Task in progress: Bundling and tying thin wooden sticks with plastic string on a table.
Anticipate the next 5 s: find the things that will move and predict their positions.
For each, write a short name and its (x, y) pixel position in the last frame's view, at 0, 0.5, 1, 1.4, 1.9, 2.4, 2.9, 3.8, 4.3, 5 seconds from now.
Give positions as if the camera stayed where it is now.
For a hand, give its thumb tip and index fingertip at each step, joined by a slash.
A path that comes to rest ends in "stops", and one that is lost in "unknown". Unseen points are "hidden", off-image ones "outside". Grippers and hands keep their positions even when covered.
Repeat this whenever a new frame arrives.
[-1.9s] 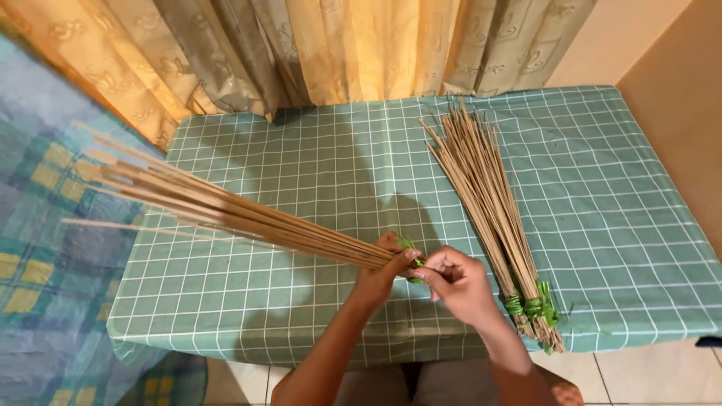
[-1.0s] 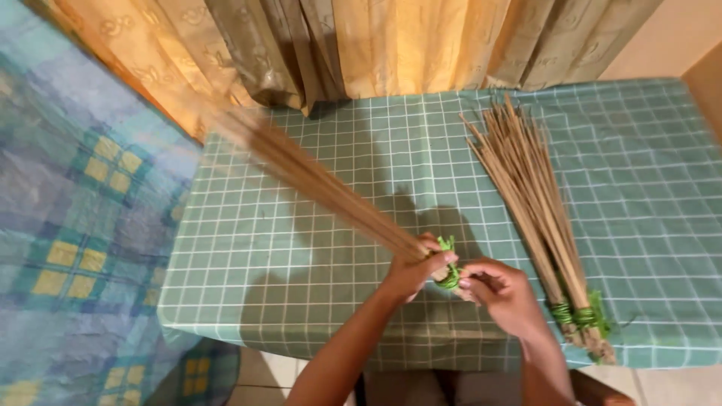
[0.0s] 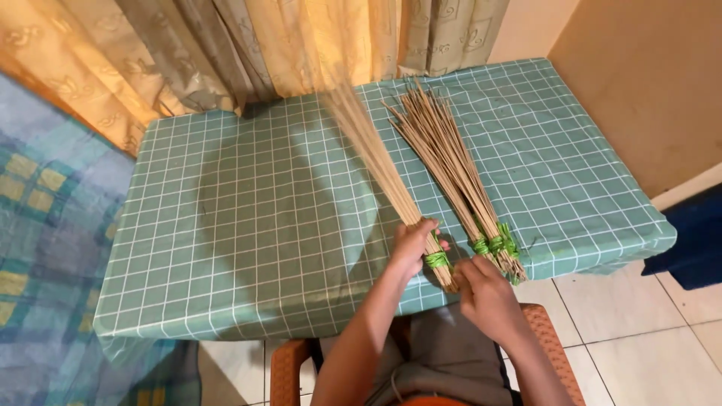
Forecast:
bundle of thin wooden sticks: (384, 175) (423, 178) (421, 190) stops
bundle of thin wooden sticks: (457, 175) (457, 175) (457, 175) (459, 169) (475, 176) (344, 191) (293, 261) (284, 266) (301, 256) (295, 260)
green plastic string: (435, 259) (469, 277) (457, 270) (447, 264) stops
green plastic string: (499, 242) (499, 242) hidden hidden hidden hidden (410, 231) (398, 240) (405, 246) (412, 242)
left hand: (437, 223)/(437, 230) (459, 227)/(456, 233) (401, 256)/(405, 251) (367, 256)/(376, 252) (368, 254)/(372, 250) (354, 247)/(367, 234) (355, 238)/(361, 235) (363, 246)/(361, 243) (348, 243)/(350, 242) (351, 244)/(351, 241)
right hand: (458, 274)/(454, 275) (446, 266)/(454, 236) (451, 233)/(460, 225) (484, 228)/(497, 222) (497, 241)/(498, 243) (412, 265)/(407, 257) (403, 242)/(412, 220) (402, 251)/(408, 252) (420, 253)/(425, 255) (447, 244)/(443, 240)

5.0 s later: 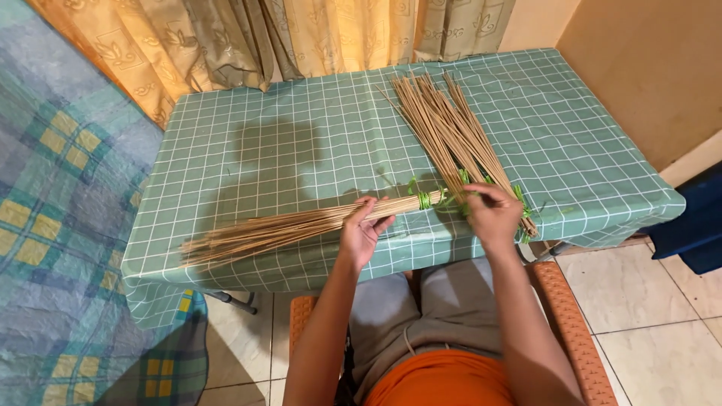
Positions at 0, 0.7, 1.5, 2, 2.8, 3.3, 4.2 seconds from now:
bundle of thin wooden sticks: (435, 150) (435, 150) (435, 150) (435, 150) (435, 150) (435, 150) (425, 128)
bundle of thin wooden sticks: (316, 221) (309, 222) (319, 221) (322, 213) (390, 154) (386, 157) (390, 160)
green plastic string: (464, 178) (464, 178) (464, 178) (464, 178) (464, 178) (464, 178) (474, 189)
green plastic string: (431, 198) (426, 208) (549, 141) (535, 158) (534, 165) stops
left hand: (372, 202)/(372, 200) (375, 203)/(375, 201) (374, 211)/(373, 208) (376, 209)/(377, 209) (392, 169)/(392, 175) (357, 191)/(369, 190) (375, 200)/(384, 198)
right hand: (465, 198)/(462, 191) (418, 225)/(409, 197) (601, 118)/(601, 113) (532, 184)/(526, 169) (407, 200)/(411, 173) (394, 210)/(408, 189) (468, 204)/(478, 192)

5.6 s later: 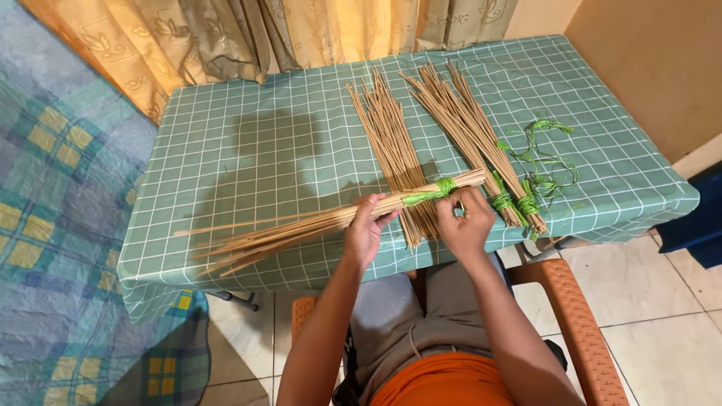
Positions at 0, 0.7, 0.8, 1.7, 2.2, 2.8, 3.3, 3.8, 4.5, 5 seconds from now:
bundle of thin wooden sticks: (344, 217) (339, 220) (340, 222) (332, 219) (324, 217) (324, 222) (322, 221) (331, 218) stops
green plastic string: (440, 188) (439, 187) (442, 191) (436, 194) (431, 199) (440, 198) (426, 183) (442, 193) (442, 192) (446, 202)
right hand: (450, 198)/(449, 207) (446, 197)/(447, 197) (451, 199)/(451, 200) (451, 201)/(451, 188) (442, 208)/(439, 194) (452, 214)/(474, 186) (431, 210)/(450, 193) (448, 205)/(430, 216) (444, 201)/(451, 182) (464, 209)/(474, 185)

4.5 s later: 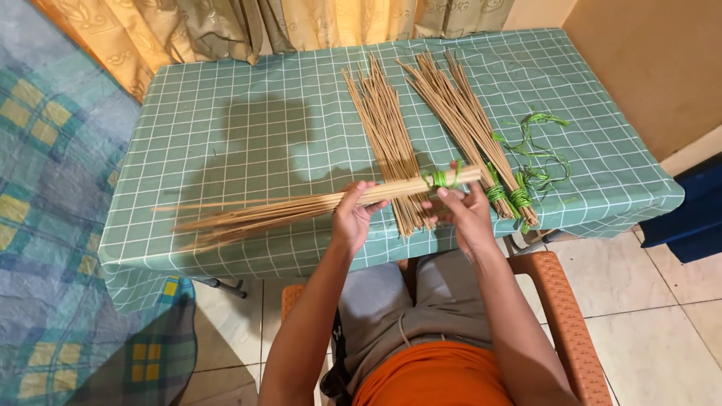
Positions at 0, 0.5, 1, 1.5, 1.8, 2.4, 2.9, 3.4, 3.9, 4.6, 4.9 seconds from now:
bundle of thin wooden sticks: (329, 203) (330, 203) (319, 204) (314, 205) (315, 200) (307, 206) (310, 201) (289, 199) (304, 150) (401, 138) (418, 144)
green plastic string: (441, 179) (441, 192) (455, 196) (439, 183) (450, 181) (503, 165) (514, 141) stops
left hand: (361, 183)/(362, 185) (363, 189)/(366, 190) (379, 191)/(379, 192) (366, 184)/(375, 188) (366, 184)/(374, 187) (350, 187)/(352, 192) (360, 188)/(360, 195) (363, 187)/(367, 192) (365, 191)/(367, 179) (343, 183)/(365, 173) (348, 184)/(366, 176)
right hand: (441, 189)/(449, 170) (461, 197)/(472, 174) (445, 218)/(457, 201) (439, 201)/(438, 179) (456, 203)/(451, 180) (501, 179)/(501, 168) (527, 125)/(557, 98) (392, 226)/(375, 167) (387, 212)/(364, 171) (411, 173)/(413, 141) (457, 168)/(469, 162)

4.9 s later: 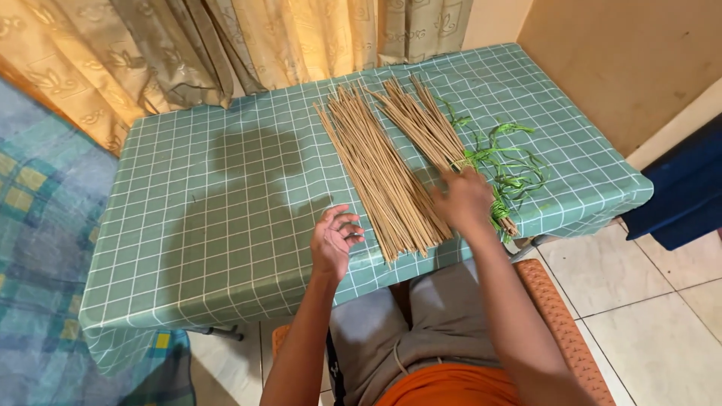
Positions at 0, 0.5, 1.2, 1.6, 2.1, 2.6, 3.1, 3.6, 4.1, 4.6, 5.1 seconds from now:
bundle of thin wooden sticks: (431, 147) (434, 157) (408, 148) (342, 178) (299, 233) (299, 237) (299, 233) (294, 235) (296, 235) (304, 236) (295, 237)
green plastic string: (471, 204) (467, 200) (475, 192) (443, 216) (411, 212) (411, 218) (416, 220) (411, 218) (425, 215) (421, 205) (435, 203)
left hand: (327, 216)/(345, 206) (331, 216)/(346, 209) (338, 217)/(349, 211) (341, 212)/(348, 202) (343, 214)/(350, 215) (357, 214)/(356, 214) (343, 211)/(342, 212) (343, 211)/(343, 212) (344, 212)/(344, 212) (335, 211)/(338, 211) (337, 213)/(337, 213)
right hand: (431, 188)/(442, 179) (456, 213)/(475, 204) (472, 203)/(474, 179) (438, 224)/(437, 199) (420, 232)/(422, 204) (429, 215)/(430, 212) (439, 215)/(434, 218) (424, 212)/(426, 210) (451, 211)/(443, 212) (449, 204)/(467, 184) (419, 216)/(437, 182)

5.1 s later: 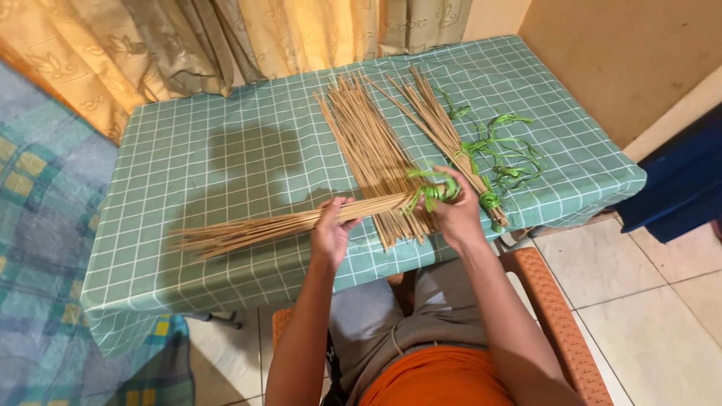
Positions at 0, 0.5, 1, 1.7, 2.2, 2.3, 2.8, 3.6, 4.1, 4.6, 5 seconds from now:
bundle of thin wooden sticks: (296, 222) (300, 221) (307, 216) (301, 177) (388, 159) (388, 162) hidden hidden hidden hidden hidden
bundle of thin wooden sticks: (451, 147) (451, 147) (451, 147) (451, 147) (451, 147) (451, 147) (453, 143) (346, 137) (300, 197) (280, 217) (287, 212)
green plastic string: (433, 189) (522, 111) (482, 139) (482, 139) (482, 139) (482, 139) (482, 139) hidden hidden hidden hidden
green plastic string: (489, 200) (489, 200) (489, 200) (489, 200) (489, 200) (489, 200) (489, 196) (448, 201) (423, 194) (419, 196) (413, 181)
left hand: (337, 199)/(337, 200) (333, 199)/(333, 201) (340, 201)/(338, 203) (341, 195)/(351, 200) (334, 193)/(359, 186) (334, 195)/(358, 190) (340, 198)/(356, 193) (361, 189)/(375, 183) (361, 181)/(366, 184) (363, 199)/(363, 194) (345, 191)/(347, 185)
right hand: (417, 202)/(436, 169) (502, 118)/(510, 116) (397, 192)/(399, 176) (382, 224)/(368, 210) (406, 195)/(413, 173) (407, 193)/(417, 177) (476, 204)/(497, 194) (439, 206)/(438, 193) (434, 199)/(442, 184) (447, 198)/(446, 195) (439, 196)/(456, 167)

